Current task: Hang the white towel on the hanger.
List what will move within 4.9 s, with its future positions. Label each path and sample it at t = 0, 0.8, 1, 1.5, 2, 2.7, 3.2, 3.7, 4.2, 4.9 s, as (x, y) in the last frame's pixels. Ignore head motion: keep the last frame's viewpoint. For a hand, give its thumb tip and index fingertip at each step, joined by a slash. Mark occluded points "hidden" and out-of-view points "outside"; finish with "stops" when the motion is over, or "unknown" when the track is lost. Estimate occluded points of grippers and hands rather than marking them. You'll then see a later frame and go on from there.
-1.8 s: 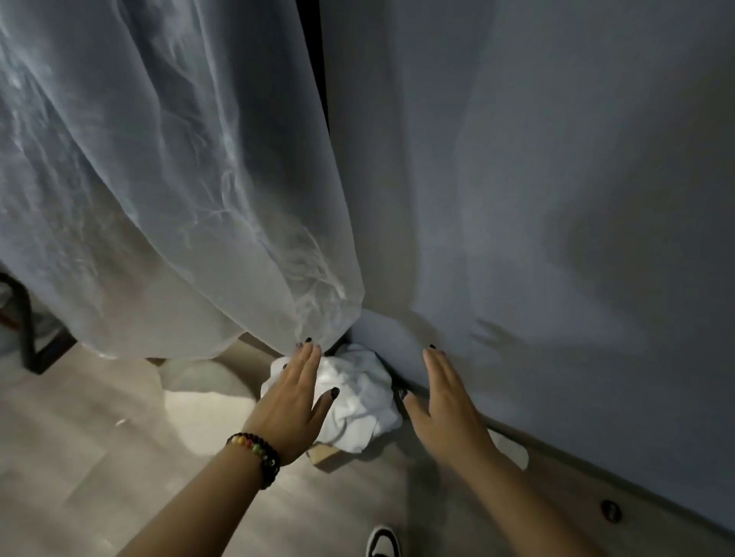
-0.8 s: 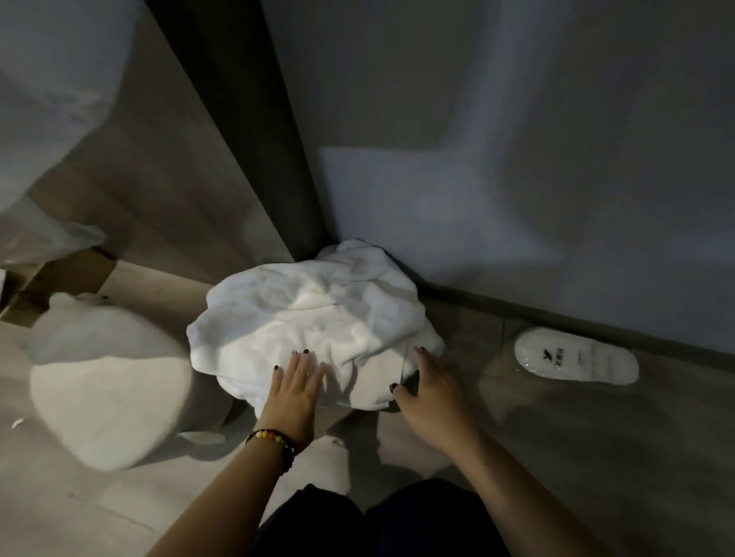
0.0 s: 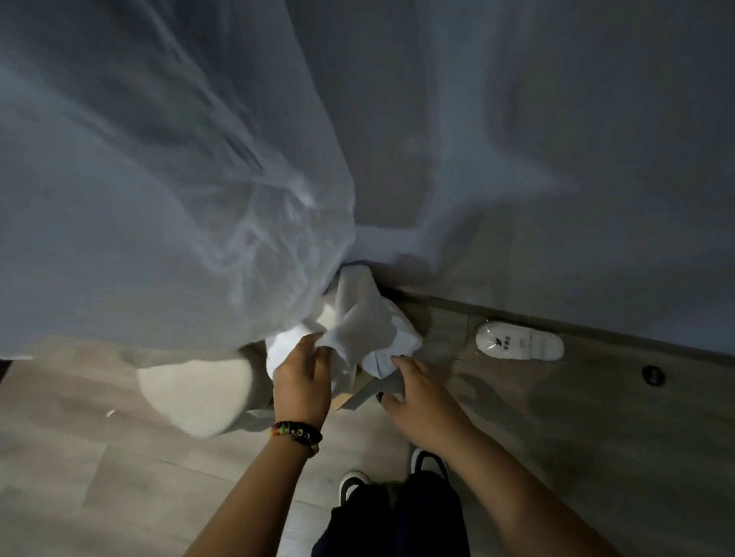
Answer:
right hand: (382, 387)/(390, 346) outside/(463, 433) unknown

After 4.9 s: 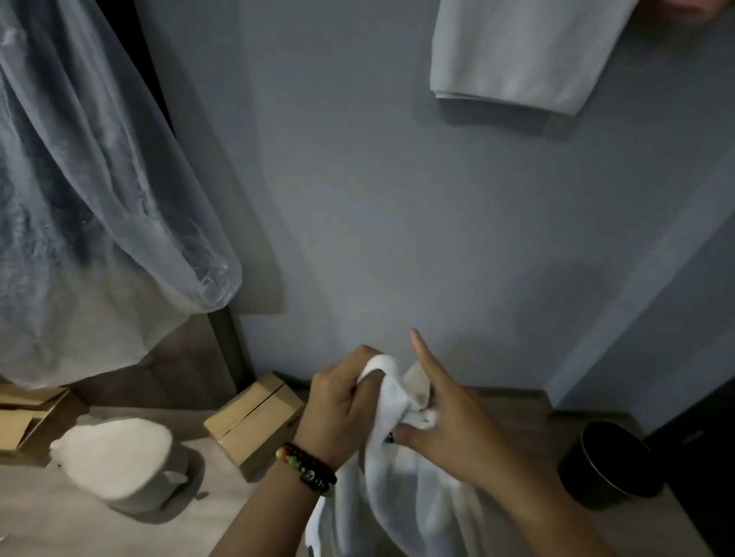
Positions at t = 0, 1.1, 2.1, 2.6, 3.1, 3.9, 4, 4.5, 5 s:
white towel with gold embroidery: (393, 477) (403, 478) (392, 477) (394, 475) (438, 459) (371, 504) (370, 505) (411, 507) (404, 484)
left hand: (371, 366)/(393, 370) (390, 378)/(406, 383) (404, 375)/(400, 392) (386, 394)/(363, 400) (335, 422)/(330, 442) (323, 346)/(310, 360) (304, 345)/(299, 351) (423, 443)/(420, 416) (388, 390)/(385, 396)
right hand: (382, 429)/(408, 329) (408, 436)/(431, 338) (400, 430)/(417, 341) (409, 398)/(443, 412) (477, 371)/(494, 387) (429, 474)/(404, 456) (433, 463)/(403, 426) (438, 411)/(420, 411) (475, 438)/(454, 425)

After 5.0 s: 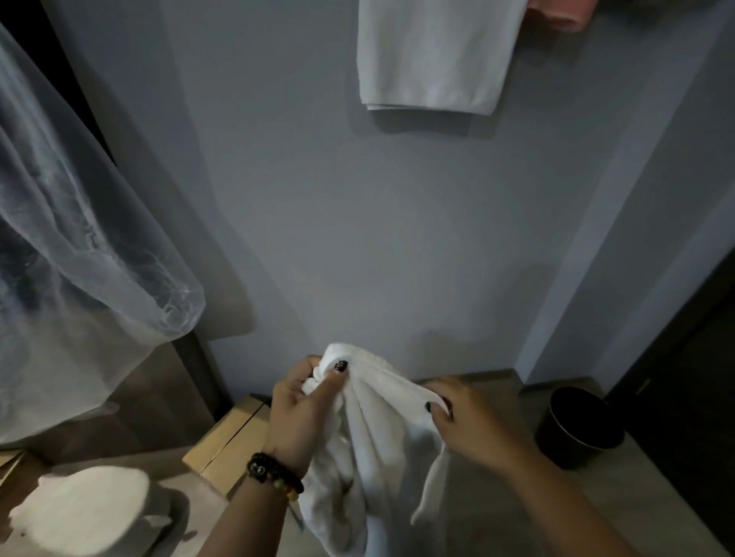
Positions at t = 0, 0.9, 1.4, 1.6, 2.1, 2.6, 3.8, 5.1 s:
white towel with gold embroidery: (373, 454) (388, 461) (390, 462) (387, 458) (377, 466) (371, 471) (358, 411) (283, 400)
left hand: (346, 369)/(346, 378) (254, 361)/(261, 374) (298, 353)/(309, 345) (335, 342)/(342, 329) (369, 349)/(366, 343) (363, 363)/(351, 361) (283, 409)/(279, 405) (200, 325)/(208, 309)
right hand: (434, 405)/(416, 398) (456, 380)/(458, 367) (415, 369)/(398, 367) (398, 380)/(381, 373) (383, 387)/(387, 375) (390, 383)/(397, 375) (411, 259)/(402, 256) (321, 271)/(321, 262)

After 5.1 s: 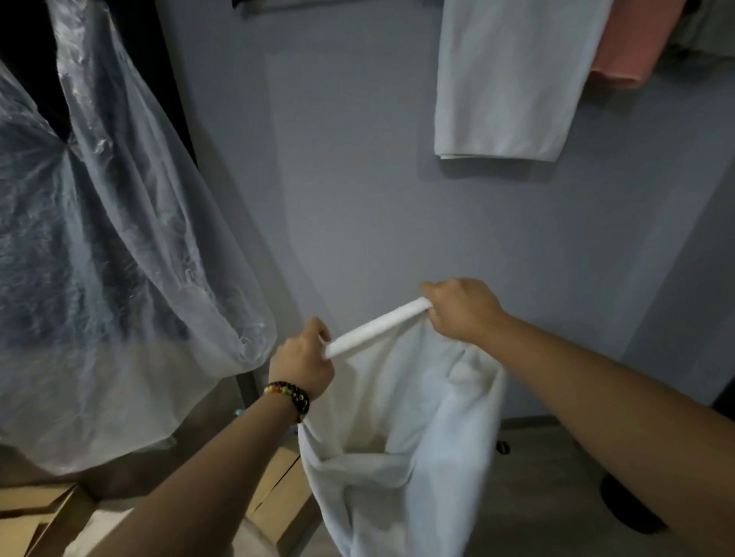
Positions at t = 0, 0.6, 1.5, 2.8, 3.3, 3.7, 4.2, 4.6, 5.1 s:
white towel with gold embroidery: (402, 431) (448, 388) (492, 350) (471, 325) (472, 328) (477, 325) (437, 326) (406, 325) (368, 328)
left hand: (316, 354)/(324, 338) (322, 390)/(313, 392) (433, 318)/(434, 306) (457, 271)/(453, 276) (464, 262)/(463, 281) (484, 252)/(488, 267) (437, 237)/(435, 256) (379, 229)/(375, 253) (326, 224)/(333, 232)
right hand: (433, 303)/(431, 295) (545, 268)/(549, 267) (486, 227)/(487, 235) (469, 307)/(474, 308) (473, 301)/(479, 315) (471, 307)/(471, 304) (429, 314)/(438, 297) (416, 307)/(432, 297) (421, 316)/(422, 319)

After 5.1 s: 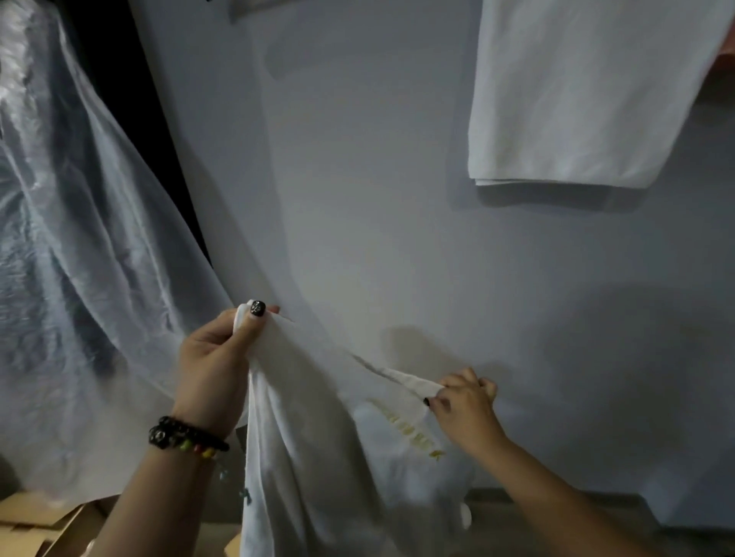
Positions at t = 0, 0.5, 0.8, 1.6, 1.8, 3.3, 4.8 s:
white towel with gold embroidery: (339, 448) (288, 476) (279, 483) (418, 443) (429, 449) (503, 482) (477, 458)
left hand: (265, 311)/(281, 318) (269, 275)/(285, 283) (226, 289)/(241, 294) (268, 353)/(273, 370) (295, 319)/(296, 344) (499, 357)/(493, 380) (358, 304)/(357, 346)
right hand: (433, 406)/(434, 412) (325, 518)/(342, 484) (368, 484)/(374, 483) (519, 354)/(506, 350) (541, 372)/(530, 368) (529, 441)/(539, 423) (604, 420)/(589, 411)

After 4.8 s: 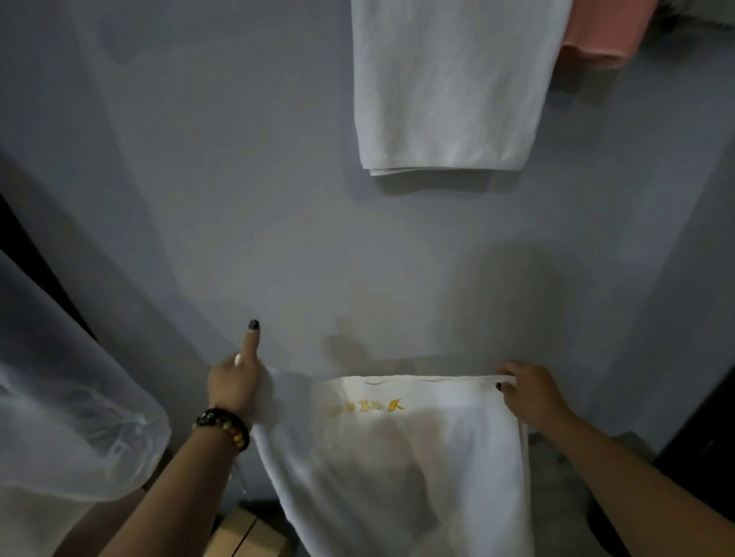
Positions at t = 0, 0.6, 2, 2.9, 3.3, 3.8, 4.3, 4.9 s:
white towel with gold embroidery: (402, 459) (317, 461) (364, 401) (363, 422) (362, 472) (398, 505) (400, 539) outside
left hand: (254, 323)/(261, 370) (321, 279)/(285, 311) (252, 284)/(258, 278) (198, 298)/(194, 305) (258, 347)/(245, 357) (343, 389)/(344, 396) (390, 418)/(406, 434) (385, 439)/(413, 449)
right hand: (509, 389)/(496, 384) (397, 349)/(389, 340) (428, 334)/(412, 326) (540, 365)/(540, 371) (499, 409)/(484, 389) (426, 446)/(462, 459) (405, 446)/(393, 447) (404, 456)/(418, 464)

